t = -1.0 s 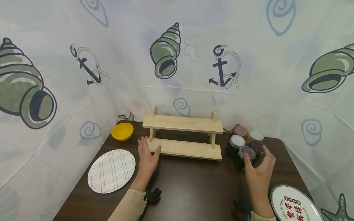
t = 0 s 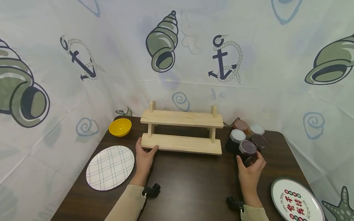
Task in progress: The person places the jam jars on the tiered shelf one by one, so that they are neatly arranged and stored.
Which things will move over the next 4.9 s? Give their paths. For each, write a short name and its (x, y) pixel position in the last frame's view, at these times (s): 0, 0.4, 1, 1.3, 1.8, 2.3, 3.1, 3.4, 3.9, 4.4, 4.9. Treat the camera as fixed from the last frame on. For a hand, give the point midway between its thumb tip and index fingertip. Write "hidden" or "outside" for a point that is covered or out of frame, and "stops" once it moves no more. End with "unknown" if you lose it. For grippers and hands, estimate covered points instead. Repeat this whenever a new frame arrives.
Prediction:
dark jam jar with light purple lid: (246, 153) (246, 153) (246, 154) (247, 154) (248, 151) (235, 140) (180, 112) (170, 108) (164, 106) (160, 107) (161, 107)
right hand: (242, 153) (241, 154) (238, 155) (238, 155) (239, 154) (227, 141) (175, 113) (165, 108) (162, 108) (159, 110) (160, 112)

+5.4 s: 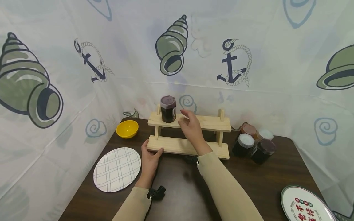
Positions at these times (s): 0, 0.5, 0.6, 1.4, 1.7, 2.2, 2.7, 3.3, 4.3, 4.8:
dark jam jar with maroon lid: (263, 151) (263, 151) (263, 151) (263, 151) (263, 151) (263, 151) (266, 151) (266, 151) (277, 146) (256, 127)
right hand: (176, 115) (209, 132) (216, 131) (272, 134) (268, 138) (264, 146) (257, 150) (256, 150) (268, 141) (244, 125)

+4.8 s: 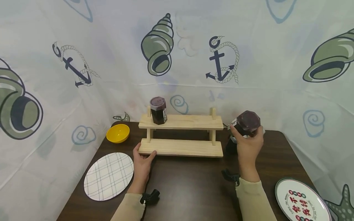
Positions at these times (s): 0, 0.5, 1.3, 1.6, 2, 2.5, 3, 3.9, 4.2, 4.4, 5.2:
dark jam jar with maroon lid: (246, 125) (202, 115) (183, 111) stops
right hand: (234, 123) (193, 113) (176, 110) (176, 114) (176, 116) (175, 116) (175, 116) (200, 118) (224, 126) (235, 129) (236, 140)

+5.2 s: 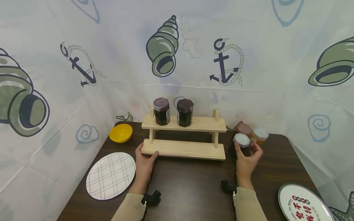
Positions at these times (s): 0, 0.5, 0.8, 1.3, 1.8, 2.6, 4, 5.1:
dark jam jar with white lid: (240, 145) (240, 145) (240, 145) (240, 145) (242, 144) (242, 138) (208, 115) (209, 114)
right hand: (240, 143) (234, 143) (233, 144) (233, 145) (234, 144) (234, 138) (202, 115) (203, 116)

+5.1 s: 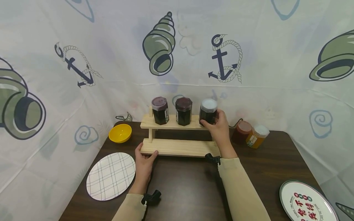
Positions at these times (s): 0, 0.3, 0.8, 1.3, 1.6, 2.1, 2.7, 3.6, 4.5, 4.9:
orange jam jar with white lid: (257, 137) (257, 137) (257, 137) (257, 137) (257, 137) (257, 137) (257, 136) (259, 136) (265, 136) (270, 133)
right hand: (202, 115) (202, 115) (211, 118) (241, 120) (253, 122) (258, 133) (255, 135) (251, 137) (258, 136) (263, 132)

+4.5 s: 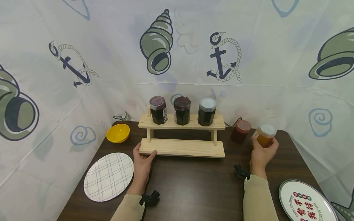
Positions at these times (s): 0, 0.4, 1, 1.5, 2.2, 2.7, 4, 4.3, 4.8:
orange jam jar with white lid: (264, 136) (269, 133) (276, 125) (240, 118) (189, 134) (182, 140) stops
right hand: (257, 135) (262, 131) (268, 122) (232, 119) (183, 135) (176, 143) (178, 142) (184, 140) (204, 129)

